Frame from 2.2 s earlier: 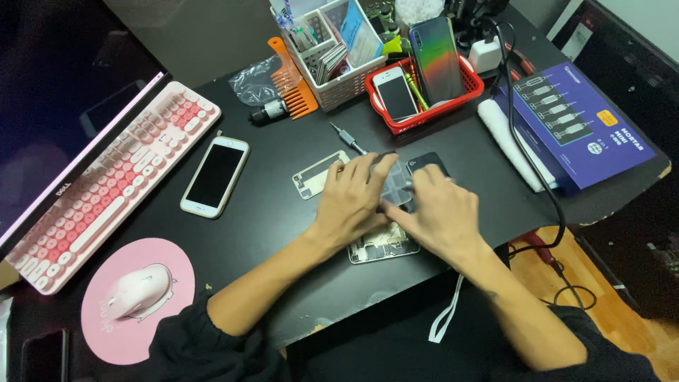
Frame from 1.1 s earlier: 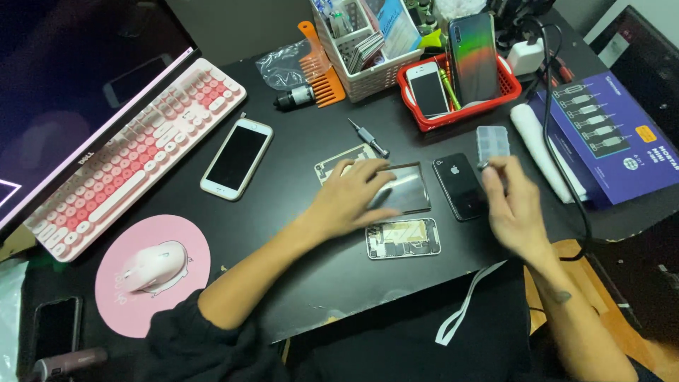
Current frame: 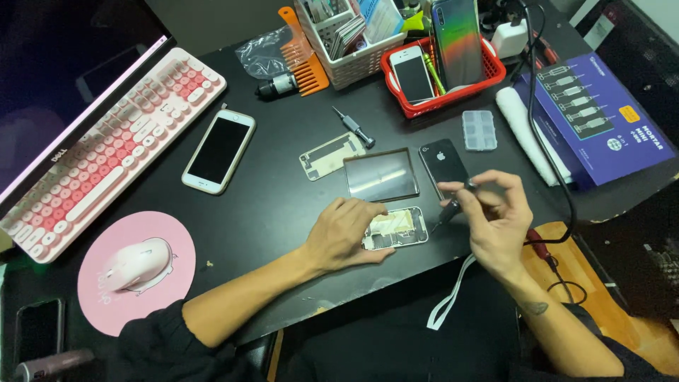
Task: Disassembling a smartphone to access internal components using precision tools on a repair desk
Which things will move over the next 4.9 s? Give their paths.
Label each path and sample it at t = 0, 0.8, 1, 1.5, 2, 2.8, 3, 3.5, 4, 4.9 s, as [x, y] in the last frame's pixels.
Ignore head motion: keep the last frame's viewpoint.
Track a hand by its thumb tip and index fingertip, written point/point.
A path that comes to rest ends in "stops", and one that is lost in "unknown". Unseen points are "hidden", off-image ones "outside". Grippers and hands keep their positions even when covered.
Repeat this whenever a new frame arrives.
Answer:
dark gray precision screwdriver: [452, 206] [429, 219] [428, 214] [430, 220] [423, 218] [428, 213] stops
left hand: [394, 248]/[386, 213] [399, 246]/[402, 237] stops
right hand: [459, 190]/[474, 176] [427, 214]/[438, 206] [420, 221]/[430, 200] [423, 226]/[434, 205] [414, 229]/[419, 205] [410, 233]/[432, 198] [421, 225]/[431, 196] [417, 228]/[432, 198] [418, 226]/[433, 201] [417, 222]/[428, 196]

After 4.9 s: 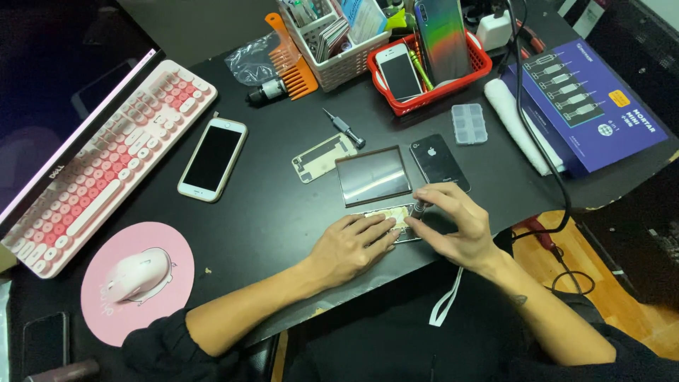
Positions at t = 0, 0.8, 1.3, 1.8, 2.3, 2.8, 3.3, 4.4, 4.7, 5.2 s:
dark gray precision screwdriver: [419, 207] [423, 203] [418, 212] [423, 211] [417, 210] [419, 208] [418, 209] [446, 184] [446, 180] [438, 182]
left hand: [393, 244]/[397, 234] [392, 244]/[396, 233] [392, 244]/[396, 234] [391, 245]/[396, 233] [391, 244]/[396, 234] [392, 244]/[397, 233] [393, 243]/[395, 232] [409, 227]/[410, 224] [403, 226]/[413, 224] [402, 224]/[415, 222]
right hand: [408, 218]/[416, 191] [413, 213]/[426, 182] [409, 220]/[416, 196] [407, 222]/[416, 196] [408, 221]/[409, 193] [411, 219]/[412, 193] [414, 220]/[410, 196] [442, 187]/[451, 148] [442, 180]/[452, 142] [434, 183]/[444, 147]

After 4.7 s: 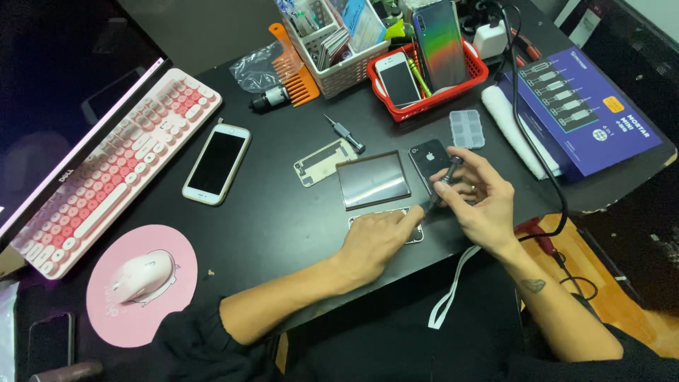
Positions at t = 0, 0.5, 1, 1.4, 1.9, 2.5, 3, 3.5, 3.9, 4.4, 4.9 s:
dark gray precision screwdriver: [443, 184] [436, 185] [434, 186] [431, 188] [438, 190] [428, 206] [417, 211] [407, 211] [407, 209] [417, 206] [414, 209]
left hand: [402, 229]/[411, 227] [401, 226]/[413, 224] [410, 227]/[413, 222] [420, 233]/[417, 229] [420, 233]/[414, 228] [409, 249]/[394, 218] [408, 250]/[393, 214] stops
right hand: [439, 183]/[449, 146] [432, 187]/[441, 152] [431, 187]/[438, 154] [428, 186]/[437, 155] [436, 190]/[449, 156] [422, 208]/[437, 178] [411, 213]/[417, 190] [400, 221]/[407, 197] [406, 215]/[411, 192] [411, 214]/[413, 185] [403, 223]/[406, 187]

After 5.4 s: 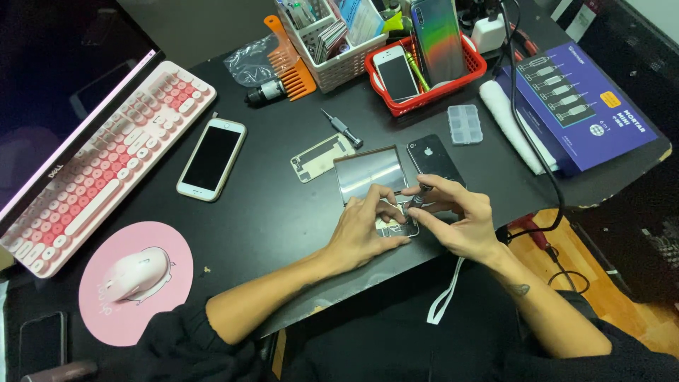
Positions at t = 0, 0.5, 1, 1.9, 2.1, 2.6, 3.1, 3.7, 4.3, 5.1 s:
dark gray precision screwdriver: [416, 201] [416, 200] [419, 198] [424, 148] [427, 147] [439, 174] [447, 181] [447, 180] [383, 201] [369, 210]
opened smartphone with exposed internals: [384, 222] [385, 222] [384, 222] [381, 225] [381, 225] [381, 224] [383, 227] [387, 234] [391, 237] [392, 238]
left hand: [407, 245]/[396, 206] [407, 243]/[396, 205] [413, 246]/[394, 205] [391, 178]/[377, 159] [389, 177]/[381, 155] [375, 228]/[362, 205] [382, 246]/[361, 227] [383, 253]/[363, 229] [367, 264]/[346, 219] [369, 263]/[338, 242]
right hand: [411, 210]/[418, 175] [411, 210]/[418, 176] [413, 206]/[427, 171] [413, 153]/[445, 119] [416, 152]/[449, 121] [429, 179]/[467, 142] [438, 185]/[473, 148] [439, 185]/[470, 150] [373, 217]/[392, 176] [364, 217]/[369, 190]

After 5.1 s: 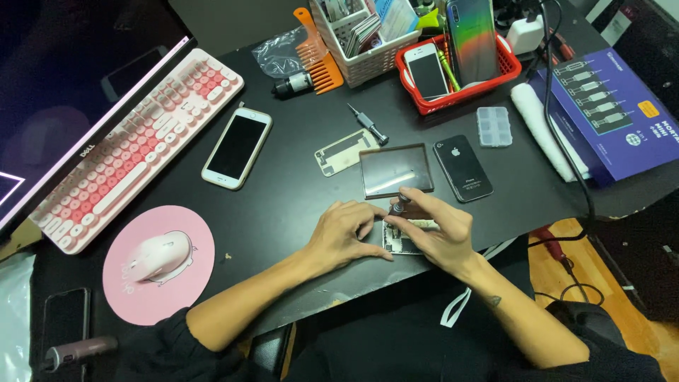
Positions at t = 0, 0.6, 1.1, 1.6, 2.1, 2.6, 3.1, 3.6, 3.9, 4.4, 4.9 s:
right hand: [392, 213]/[400, 185] [393, 216]/[402, 194] [387, 218]/[394, 201] [391, 221]/[392, 204] [387, 219]/[386, 197] [389, 217]/[392, 188] [387, 216]/[395, 190] [391, 217]/[394, 193] [389, 214]/[394, 189] [390, 214]/[394, 192] [383, 222]/[393, 199]

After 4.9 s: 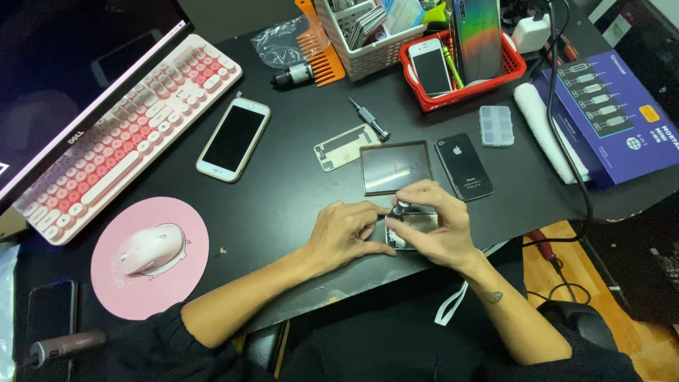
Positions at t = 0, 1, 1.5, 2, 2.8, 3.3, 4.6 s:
dark gray precision screwdriver: [398, 209] [399, 202] [395, 206] [395, 205] [394, 207] [397, 204] [412, 198]
left hand: [393, 254]/[363, 239] [393, 255]/[363, 240] [394, 254]/[362, 240] [395, 255]/[362, 240] [394, 254]/[362, 240] [394, 255]/[362, 240] [395, 255]/[379, 227]
right hand: [386, 220]/[396, 197] [391, 213]/[397, 187] [389, 219]/[391, 193] [386, 215]/[391, 189] [386, 217]/[390, 192] [389, 213]/[395, 187] [400, 203]/[418, 178]

